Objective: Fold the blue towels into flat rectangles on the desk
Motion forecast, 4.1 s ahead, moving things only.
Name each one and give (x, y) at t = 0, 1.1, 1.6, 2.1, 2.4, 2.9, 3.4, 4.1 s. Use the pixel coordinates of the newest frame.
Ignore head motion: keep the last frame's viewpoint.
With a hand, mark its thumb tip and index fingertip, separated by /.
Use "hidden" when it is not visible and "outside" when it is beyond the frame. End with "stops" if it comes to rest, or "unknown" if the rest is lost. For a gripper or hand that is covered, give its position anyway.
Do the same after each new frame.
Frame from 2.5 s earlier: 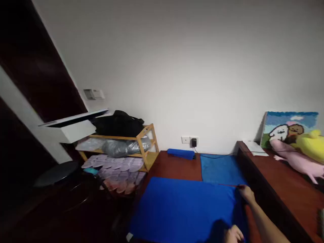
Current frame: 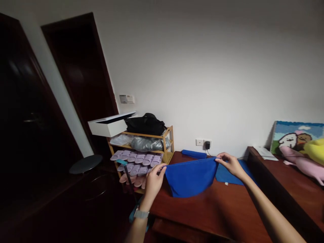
dark blue towel: (191, 177) (217, 206) (201, 198) (203, 202) (195, 200) (198, 203) stops
left hand: (164, 167)/(166, 166) (176, 181)/(178, 178) (183, 166)/(184, 165) (197, 189)/(199, 182) (184, 196)/(182, 189) (193, 199)/(193, 189) (195, 198)/(193, 189) (191, 183)/(190, 176)
right hand: (217, 160)/(217, 160) (262, 197)/(262, 198) (217, 168)/(218, 170) (206, 216)/(210, 208) (208, 198)/(204, 188) (211, 197)/(213, 189) (213, 186)/(216, 181) (213, 189)/(217, 183)

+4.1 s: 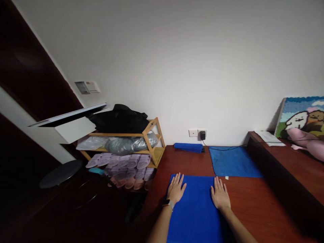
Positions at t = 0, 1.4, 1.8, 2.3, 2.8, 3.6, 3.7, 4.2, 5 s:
left hand: (186, 184)/(184, 174) (200, 188)/(199, 178) (178, 182)/(177, 174) (205, 200)/(205, 188) (169, 197)/(165, 188) (196, 218)/(193, 202) (181, 215)/(176, 200) (167, 214)/(163, 199) (174, 220)/(169, 205)
right hand: (212, 187)/(215, 178) (211, 187)/(214, 178) (209, 185)/(211, 176) (210, 197)/(213, 186) (209, 196)/(212, 185) (213, 216)/(215, 202) (213, 216)/(215, 202) (213, 227)/(214, 212) (214, 231)/(214, 215)

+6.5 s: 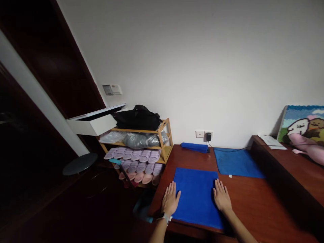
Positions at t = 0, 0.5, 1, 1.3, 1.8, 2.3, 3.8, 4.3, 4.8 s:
left hand: (179, 193)/(175, 183) (213, 189)/(211, 178) (182, 180)/(179, 172) (182, 181)/(178, 173) (215, 181)/(214, 173) (183, 173)/(180, 166) (185, 172)/(182, 167) (217, 204)/(216, 191) (175, 202)/(174, 190)
right hand: (215, 190)/(216, 182) (215, 190)/(216, 182) (214, 189)/(216, 181) (212, 178)/(214, 172) (213, 181)/(213, 174) (213, 179)/(215, 173) (212, 179)/(214, 173) (215, 203)/(215, 192) (215, 200)/(216, 190)

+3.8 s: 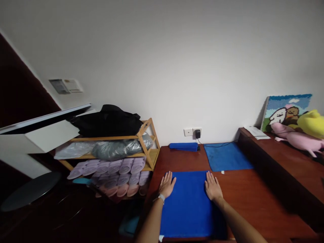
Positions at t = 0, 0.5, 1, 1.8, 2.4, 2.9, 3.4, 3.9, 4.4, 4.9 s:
dark blue towel: (188, 201) (187, 200) (187, 199) (178, 192) (178, 192) (178, 192) (174, 210) outside (242, 168) (240, 192)
light blue towel: (226, 157) (226, 157) (226, 157) (227, 155) (241, 187) (258, 211) (258, 211) (258, 211) (258, 211) hidden
left hand: (175, 177)/(171, 171) (213, 209)/(211, 194) (166, 216)/(164, 201) (156, 208)/(157, 194) (157, 213)/(159, 204) (154, 242)/(157, 222) outside outside/(171, 240) (213, 164)/(213, 162) (220, 220)/(226, 219)
right hand: (205, 180)/(206, 172) (210, 206)/(209, 194) (210, 204)/(210, 191) (220, 171)/(219, 165) (225, 214)/(225, 199) (212, 234)/(208, 214) (212, 238)/(205, 238) outside/(283, 235) (299, 159)/(287, 155) (285, 219)/(275, 215)

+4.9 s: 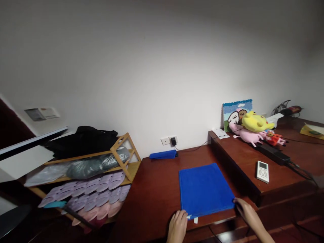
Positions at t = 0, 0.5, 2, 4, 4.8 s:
dark blue towel: (205, 189) (204, 190) (201, 160) stops
dark blue towel: (163, 155) (163, 155) (162, 158) outside outside
left hand: (184, 216)/(190, 215) (180, 219)/(182, 209) (137, 201)/(137, 193) (139, 231)/(148, 227) outside
right hand: (235, 203)/(230, 202) (221, 197)/(218, 192) (164, 166)/(166, 161) (181, 234)/(179, 237) (277, 228)/(264, 210)

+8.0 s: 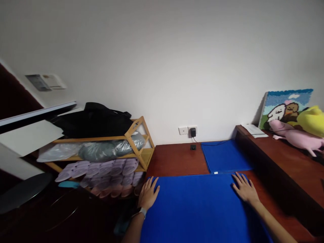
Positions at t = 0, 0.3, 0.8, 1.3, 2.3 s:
right hand: (233, 183)/(233, 174) (190, 187)/(190, 175) (227, 184)/(229, 174) unknown

